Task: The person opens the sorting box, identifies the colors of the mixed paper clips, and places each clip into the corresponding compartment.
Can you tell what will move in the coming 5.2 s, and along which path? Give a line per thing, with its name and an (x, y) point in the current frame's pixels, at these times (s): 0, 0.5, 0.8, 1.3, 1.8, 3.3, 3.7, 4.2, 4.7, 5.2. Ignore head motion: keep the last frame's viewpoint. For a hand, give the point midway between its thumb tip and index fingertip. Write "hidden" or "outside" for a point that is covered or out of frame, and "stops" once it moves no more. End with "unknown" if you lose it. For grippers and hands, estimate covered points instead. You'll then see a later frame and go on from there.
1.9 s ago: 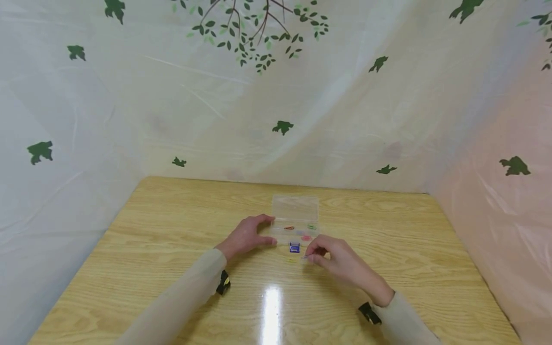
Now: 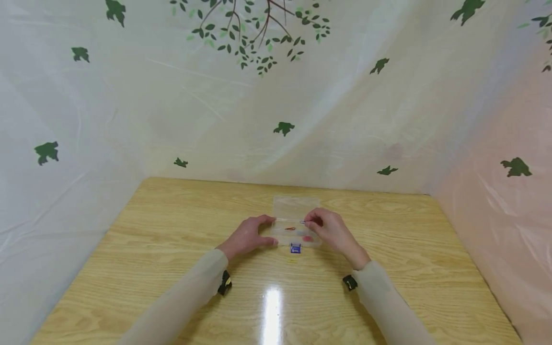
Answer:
right hand: (307, 224) (306, 227) (305, 228) (306, 228) (303, 235) (291, 263) (291, 267) (293, 270) (293, 269) (297, 262)

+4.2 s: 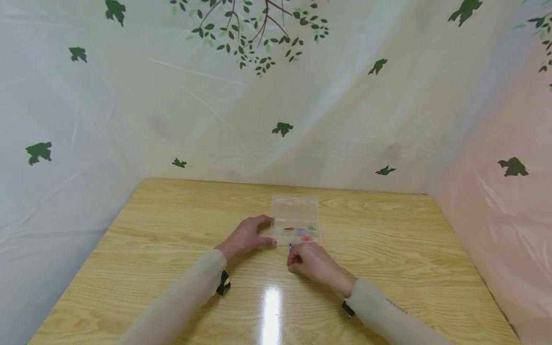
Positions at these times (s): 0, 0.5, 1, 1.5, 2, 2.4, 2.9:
yellow paper clip: (285, 260) (287, 260) (289, 256) (290, 245) (285, 233) (280, 228) (277, 226)
right hand: (291, 268) (291, 267) (295, 260) (294, 246) (290, 234) (286, 229) (281, 229)

